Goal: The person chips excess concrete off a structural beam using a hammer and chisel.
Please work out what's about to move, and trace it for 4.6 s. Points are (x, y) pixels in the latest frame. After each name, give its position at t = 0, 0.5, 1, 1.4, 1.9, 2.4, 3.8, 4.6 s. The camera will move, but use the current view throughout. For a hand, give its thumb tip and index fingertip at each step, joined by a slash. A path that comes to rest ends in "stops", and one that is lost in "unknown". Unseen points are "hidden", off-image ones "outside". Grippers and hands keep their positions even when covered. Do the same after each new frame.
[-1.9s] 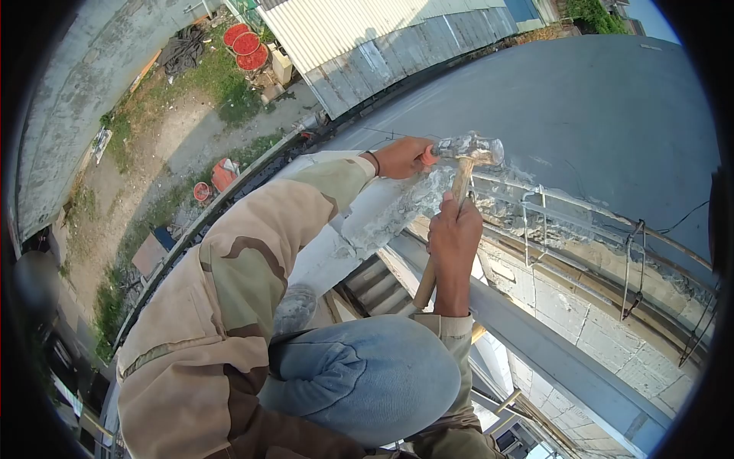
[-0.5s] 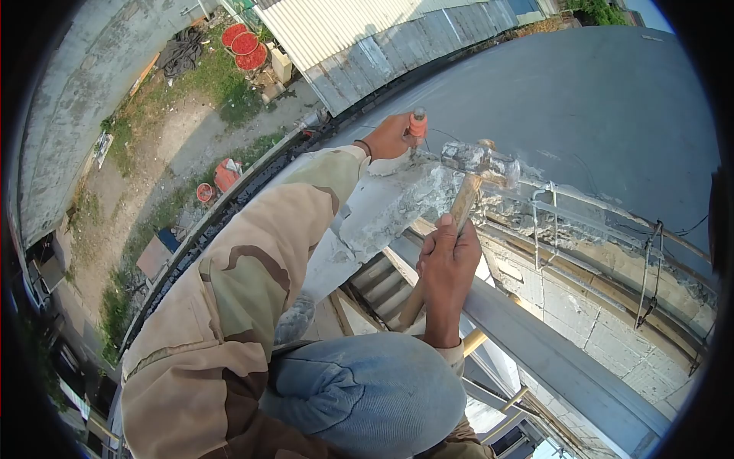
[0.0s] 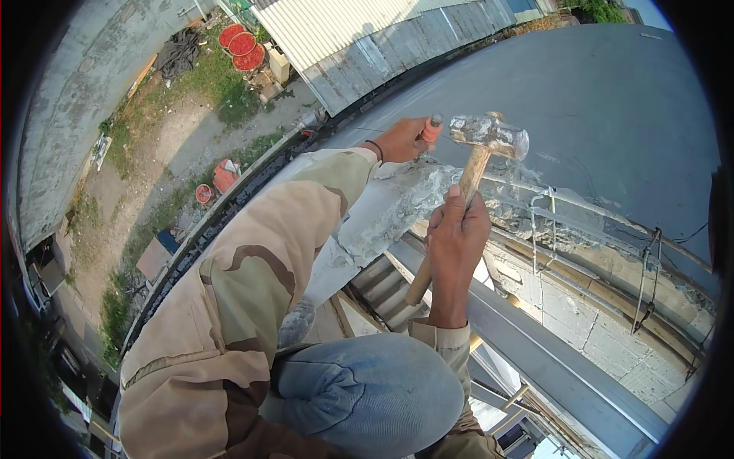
wooden-handled hammer: (474, 172) (467, 154) (459, 148) (430, 186) (466, 212) (477, 154) (473, 171) (447, 164)
chisel with orange grip: (429, 134) (432, 141) (429, 139) (397, 155) (404, 153) (418, 153) (413, 146) (409, 152)
left hand: (429, 144)/(433, 132) (431, 151)/(433, 140) (425, 147)/(429, 140) (398, 163)/(401, 153) (409, 163)/(411, 156) (416, 161)/(422, 155) (414, 157)/(416, 147) (408, 163)/(414, 151)
right hand: (454, 188)/(443, 204) (459, 157)/(451, 178) (447, 156)/(442, 177) (421, 188)/(412, 204) (449, 229)/(435, 241) (458, 180)/(461, 195) (454, 196)/(450, 216) (429, 177)/(430, 193)

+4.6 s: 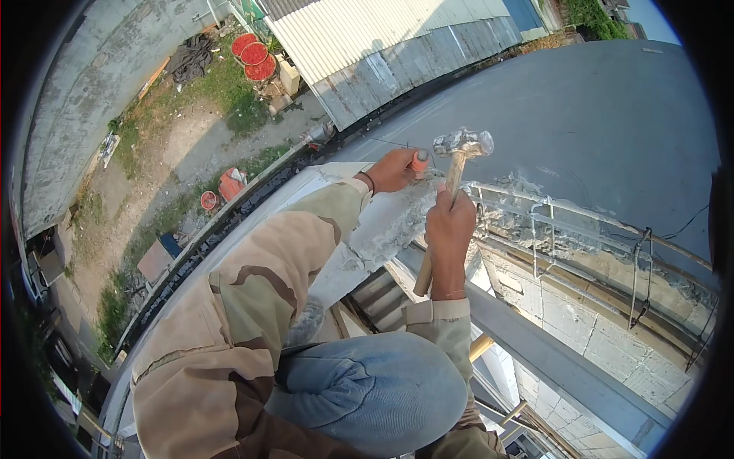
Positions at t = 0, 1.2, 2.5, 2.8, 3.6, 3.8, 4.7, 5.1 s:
wooden-handled hammer: (455, 174) (396, 328) (406, 355) (403, 353) (404, 340) stops
chisel with orange grip: (420, 164) (387, 172) (335, 274) (400, 208) (500, 138) (496, 138) (510, 130) (493, 117)
left hand: (419, 175)/(424, 163) (409, 169)/(401, 174) (349, 269)/(347, 270) (400, 202)/(399, 200) (514, 135)/(504, 138) (512, 140)/(505, 145) (527, 136)/(516, 142) (508, 102)/(502, 111)
right hand: (438, 185)/(439, 200) (391, 344)/(399, 351) (401, 363)/(398, 373) (396, 364)/(393, 372) (403, 359)/(398, 371) (395, 358)/(391, 369) (399, 360)/(391, 365) (390, 358)/(385, 367)

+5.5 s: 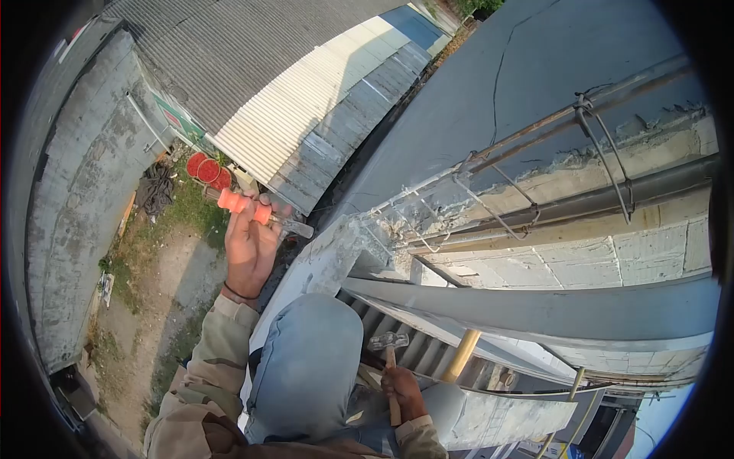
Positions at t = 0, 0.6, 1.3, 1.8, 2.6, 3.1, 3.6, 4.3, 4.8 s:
wooden-handled hammer: (390, 358) (481, 389) (442, 377) (433, 375) (437, 374) (452, 354) (449, 363) (444, 359) (435, 364)
chisel with orange grip: (255, 211) (397, 451) (403, 434) (389, 275) (404, 236) (402, 231) (402, 256) (410, 232) (420, 219)
left hand: (245, 201)/(253, 195) (402, 438)/(432, 436) outside/(395, 376) (398, 257)/(396, 261) (404, 224)/(406, 227) (402, 216)/(409, 222) (406, 234)/(409, 238) (413, 214)/(415, 223) (421, 204)/(422, 211)
right hand: (388, 366)/(383, 373) (475, 392)/(469, 397) (436, 380)/(434, 386) (428, 378)/(427, 381) (428, 387)/(430, 394) (440, 370)/(441, 374) (438, 380)/(438, 386) (433, 376)/(433, 382) (424, 379)/(425, 383)

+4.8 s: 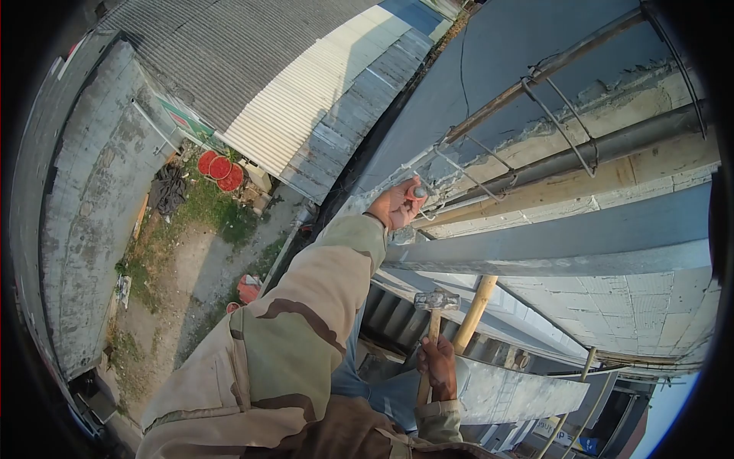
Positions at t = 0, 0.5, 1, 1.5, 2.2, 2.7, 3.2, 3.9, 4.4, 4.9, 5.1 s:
wooden-handled hammer: (435, 324) (427, 327) (421, 334) (412, 334) (401, 332) (422, 336) (435, 316) (443, 299) (459, 248) (443, 211) (446, 213)
chisel with orange grip: (416, 192) (416, 190) (418, 195) (419, 195) (411, 204) (412, 198) (415, 188) (432, 192) (428, 191) stops
left hand: (415, 178)/(417, 184) (404, 195)/(416, 188) (398, 192)/(408, 182) (404, 196)/(406, 190) (403, 192)/(408, 190) (404, 194)/(409, 192) (413, 181)/(411, 180) (410, 179)/(425, 185) (414, 179)/(422, 180) (416, 178)/(413, 184) (420, 182)/(415, 185)
right hand: (425, 338)/(426, 343) (416, 342)/(418, 348) (411, 350)/(413, 355) (402, 351)/(405, 355) (392, 348)/(395, 352) (411, 353)/(414, 358) (424, 332)/(426, 337) (433, 314)/(436, 317) (447, 278)/(450, 286) (432, 224)/(438, 235) (437, 226)/(445, 236)

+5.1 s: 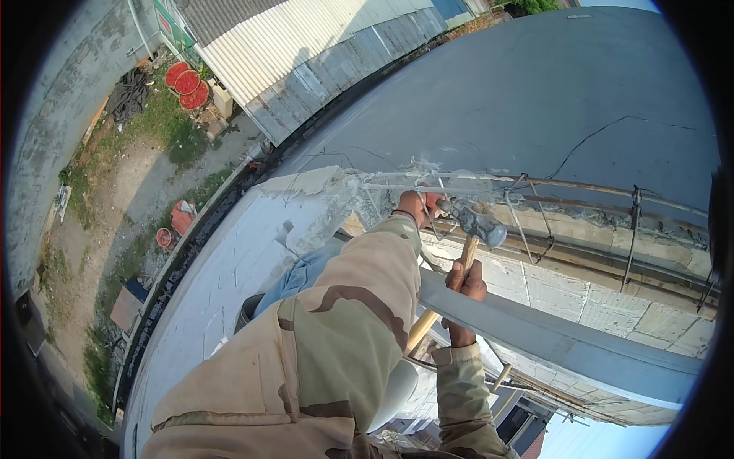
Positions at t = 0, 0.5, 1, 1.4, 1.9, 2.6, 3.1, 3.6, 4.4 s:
wooden-handled hammer: (470, 249) (474, 265) (459, 243) (471, 248) (475, 263) (461, 253) (459, 255) (447, 239) (457, 249)
chisel with orange grip: (434, 202) (436, 201) (436, 201) (435, 205) (434, 209) (438, 207) (434, 205) (411, 200) (415, 201)
left hand: (433, 188)/(428, 191) (430, 187)/(428, 191) (425, 188)/(424, 196) (420, 186)/(426, 194) (423, 187)/(436, 204) (426, 192)/(435, 202) (429, 197)/(429, 205) (409, 190)/(416, 191) (412, 195)/(420, 195)
right hand: (458, 261)/(459, 270) (453, 264)/(456, 274) (446, 252)/(449, 265) (458, 253)/(455, 261) (463, 267)/(458, 274) (449, 261)/(448, 271) (447, 265)/(446, 273) (442, 257)/(447, 265) (446, 254)/(448, 263)

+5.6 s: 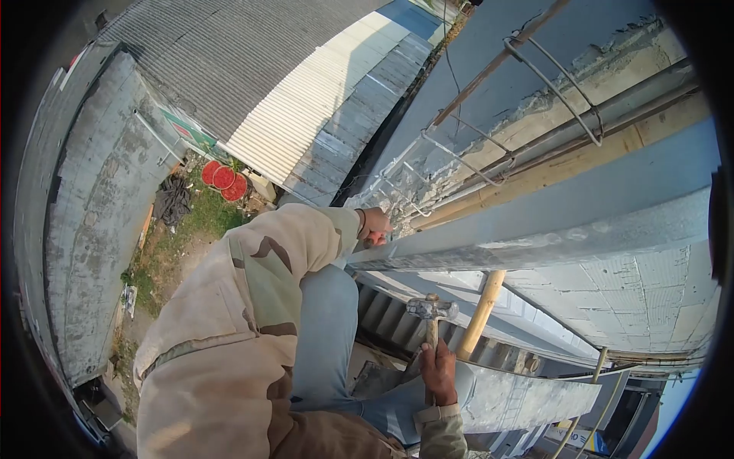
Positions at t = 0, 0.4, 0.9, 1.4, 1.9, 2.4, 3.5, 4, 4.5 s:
wooden-handled hammer: (432, 330) (411, 333) (344, 285) (338, 263) (338, 246) (317, 254) (319, 264) (332, 290) (341, 299)
chisel with orange grip: (377, 234) (376, 224) (365, 209) (371, 209) (366, 208) (367, 209) (366, 210) (368, 226) (375, 225)
left hand: (385, 238)/(387, 233) (386, 209)/(383, 219) (376, 197)/(378, 209) (382, 195)/(382, 204) (379, 196)/(382, 206) (379, 193)/(383, 204) (378, 194)/(383, 204) (381, 211)/(385, 224) (385, 207)/(389, 220)
right hand: (426, 343)/(426, 351) (405, 345)/(413, 352) (341, 297)/(347, 304) (331, 268)/(336, 269) (325, 261)/(333, 262) (316, 261)/(325, 259) (316, 265)/(324, 261) (327, 301)/(337, 298) (335, 306)/(344, 303)

